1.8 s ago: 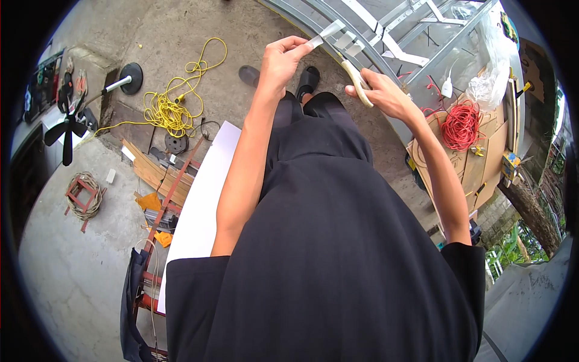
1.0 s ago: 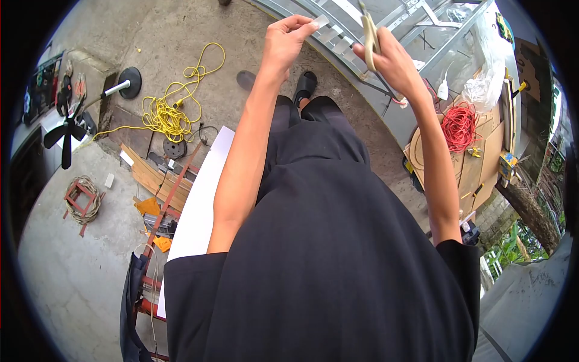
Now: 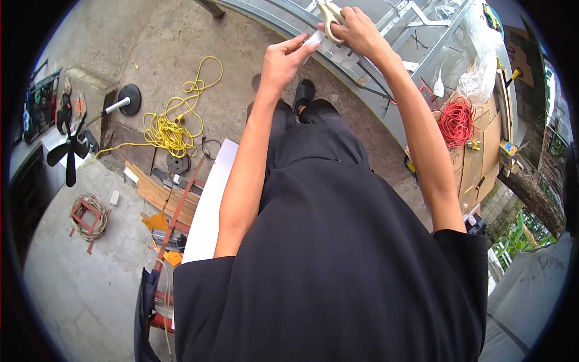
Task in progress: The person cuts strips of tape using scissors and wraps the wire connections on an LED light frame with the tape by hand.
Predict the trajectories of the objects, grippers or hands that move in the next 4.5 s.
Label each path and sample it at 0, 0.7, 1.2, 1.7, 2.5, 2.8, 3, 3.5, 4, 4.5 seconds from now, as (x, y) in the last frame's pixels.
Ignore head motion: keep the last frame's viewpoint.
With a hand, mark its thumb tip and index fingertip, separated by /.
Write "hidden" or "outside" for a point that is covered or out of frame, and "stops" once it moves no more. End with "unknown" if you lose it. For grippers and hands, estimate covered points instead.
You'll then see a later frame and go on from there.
cream-handled scissors: (329, 15) (333, 15) (336, 96) (332, 80) (333, 95) (357, 146) (373, 156) (407, 156) (408, 123) (409, 120)
roll of white tape: hidden hidden hidden hidden (274, 91) (279, 93) (302, 98) (360, 95) (395, 97) (396, 98)
left hand: (315, 44)/(311, 44) (301, 54)/(295, 62) (302, 53)/(302, 53) (301, 51)/(303, 53) (277, 73)/(279, 61) (278, 81)/(280, 63) (307, 89)/(313, 61) (401, 140)/(393, 136) (416, 121)/(418, 115) (313, 47)/(312, 47)
right hand: (322, 25)/(344, 19) (323, 28)/(350, 20) (332, 117)/(355, 117) (327, 97)/(351, 97) (325, 119)/(352, 117) (346, 160)/(360, 168) (365, 163)/(369, 175) (403, 156)/(407, 162) (403, 125)/(408, 131) (410, 121)/(418, 128)

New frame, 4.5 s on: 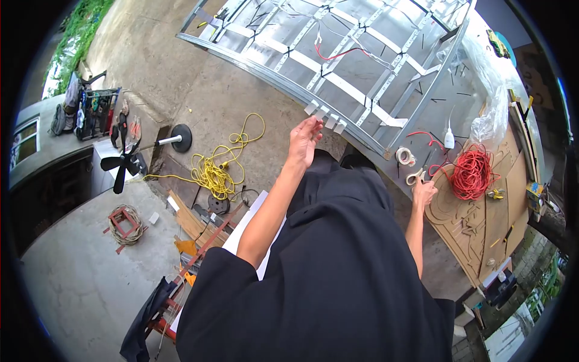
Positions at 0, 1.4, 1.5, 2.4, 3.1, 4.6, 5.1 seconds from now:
short strip of white tape: (311, 108) (282, 35) (275, 22) (249, 4) (254, 2) (258, 5) (257, 8)
white LED connection wires: (278, 8) (278, 8) (278, 8) (276, 10) (270, 6) outside outside
left hand: (311, 118)/(312, 117) (275, 42)/(277, 44) (262, 21)/(263, 23) outside outside outside outside
right hand: (418, 177)/(427, 183) (287, 25)/(294, 34) (280, 18)/(283, 18) outside/(270, 2) outside/(269, 1) outside/(257, 5) (257, 1)/(257, 4)

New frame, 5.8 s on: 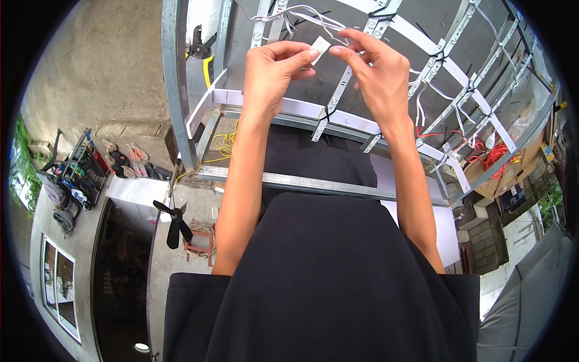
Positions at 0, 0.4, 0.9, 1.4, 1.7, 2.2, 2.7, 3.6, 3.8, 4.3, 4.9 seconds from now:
short strip of white tape: (318, 50) (321, 46) (331, 41) (330, 39) (331, 38) (331, 38) (333, 42) (336, 35) (334, 41) (330, 43) (336, 33)
left hand: (315, 51)/(313, 48) (318, 48)/(317, 47) (328, 42)/(327, 41) (328, 41)/(327, 39) (326, 40)/(326, 38) (330, 39)/(329, 33) (333, 44)/(332, 36) (333, 37)/(337, 35) (329, 38)/(333, 37) (328, 41)/(331, 38) (340, 38)/(338, 40)
right hand: (337, 47)/(343, 39) (337, 38)/(339, 41) (343, 40)/(344, 35) (342, 32)/(341, 29) (343, 31)/(343, 27) (339, 33)/(342, 29) (339, 30)/(341, 31) (349, 30)/(352, 29) (347, 32)/(347, 29) (344, 31)/(342, 31) (346, 30)/(342, 30)

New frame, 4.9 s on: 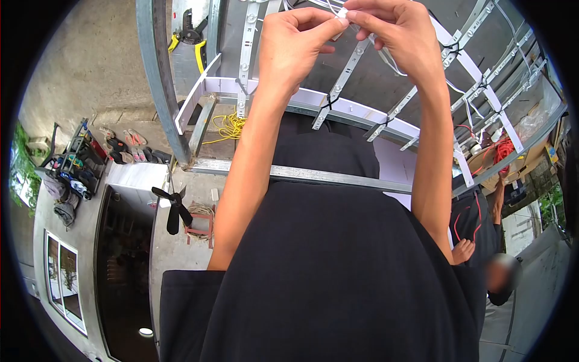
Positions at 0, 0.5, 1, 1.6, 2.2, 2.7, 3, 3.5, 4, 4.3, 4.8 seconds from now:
white LED connection wires: (338, 11) (337, 11) (336, 10) (341, 11) (345, 12) (348, 13) (350, 13) (349, 15) (351, 11) (351, 13) (337, 11)
left hand: (346, 21)/(344, 24) (340, 18)/(341, 21) (337, 18)/(339, 24) (342, 17)/(345, 22) outside/(346, 13) (337, 2)/(360, 16) (338, 2)/(356, 16) (334, 6)/(351, 20) (338, 3)/(361, 25) (332, 6)/(342, 21) (337, 21)/(336, 20)
right hand: (354, 13)/(349, 13) (358, 13)/outside (357, 11)/outside (352, 15)/outside (356, 6)/outside (360, 10)/outside (363, 14)/(383, 4) (360, 27)/(367, 10) (336, 32)/(371, 20) (357, 36)/(355, 19) (352, 7)/(349, 9)

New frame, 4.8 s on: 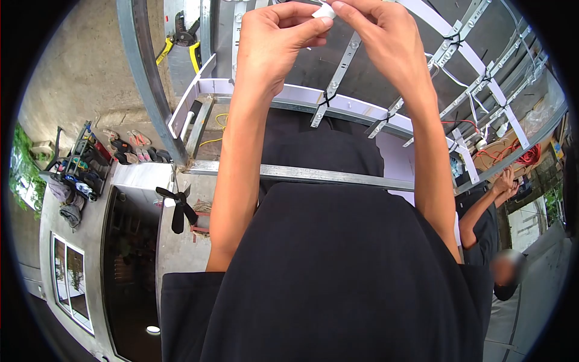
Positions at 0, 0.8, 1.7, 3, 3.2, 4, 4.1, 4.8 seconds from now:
short strip of white tape: (324, 13) (317, 25) (319, 29) (331, 29) (327, 21) (341, 11) stops
white LED connection wires: (326, 5) (318, 14) (317, 20) (324, 22) (323, 18) (327, 5) stops
left hand: (327, 15)/(326, 14) (324, 32)/(319, 26) (324, 38)/(317, 30) (344, 39)/(340, 46) (344, 26)/(336, 41) (320, 4)/(328, 13) (321, 3)/(330, 13) (322, 5)/(330, 17)
right hand: outside/(339, 1) (327, 17)/(331, 24) (331, 23)/(332, 28) (342, 21)/(339, 18) (342, 24)/(336, 18) (336, 16)/(334, 12) (333, 18)/(332, 16) (332, 18)/(334, 18)

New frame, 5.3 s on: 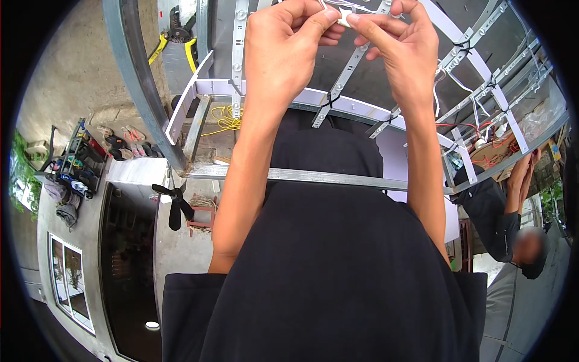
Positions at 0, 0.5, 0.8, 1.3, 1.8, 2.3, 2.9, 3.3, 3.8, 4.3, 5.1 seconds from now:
short strip of white tape: (346, 18) (356, 12) (345, 8) (332, 12) (329, 12) (335, 14) (336, 16) (332, 17) (329, 17) (327, 22) (331, 25)
white LED connection wires: (340, 11) (349, 10) (340, 7) (328, 10) (326, 10) (331, 11) (333, 9) (335, 10) (332, 6) (328, 10) (331, 13)
left hand: (330, 11)/(336, 24) (354, 20)/(354, 13) (337, 16)/(338, 8) (326, 20)/(325, 6) (321, 25)/(322, 11) (332, 25)/(326, 13) (331, 17)/(331, 6) (337, 28)/outside (327, 20)/(291, 2) (324, 26)/(293, 15) (331, 30)/(309, 21)
right hand: (356, 19)/(382, 9) (361, 7)/(382, 0) (351, 2)/(371, 1) (339, 5)/(353, 6) (340, 8)/(357, 9) (351, 17)/(354, 16) (344, 24)/(341, 9) (343, 21)/(341, 10) (341, 18)/(338, 8) (336, 18)/(335, 11) (337, 23)/(336, 19)

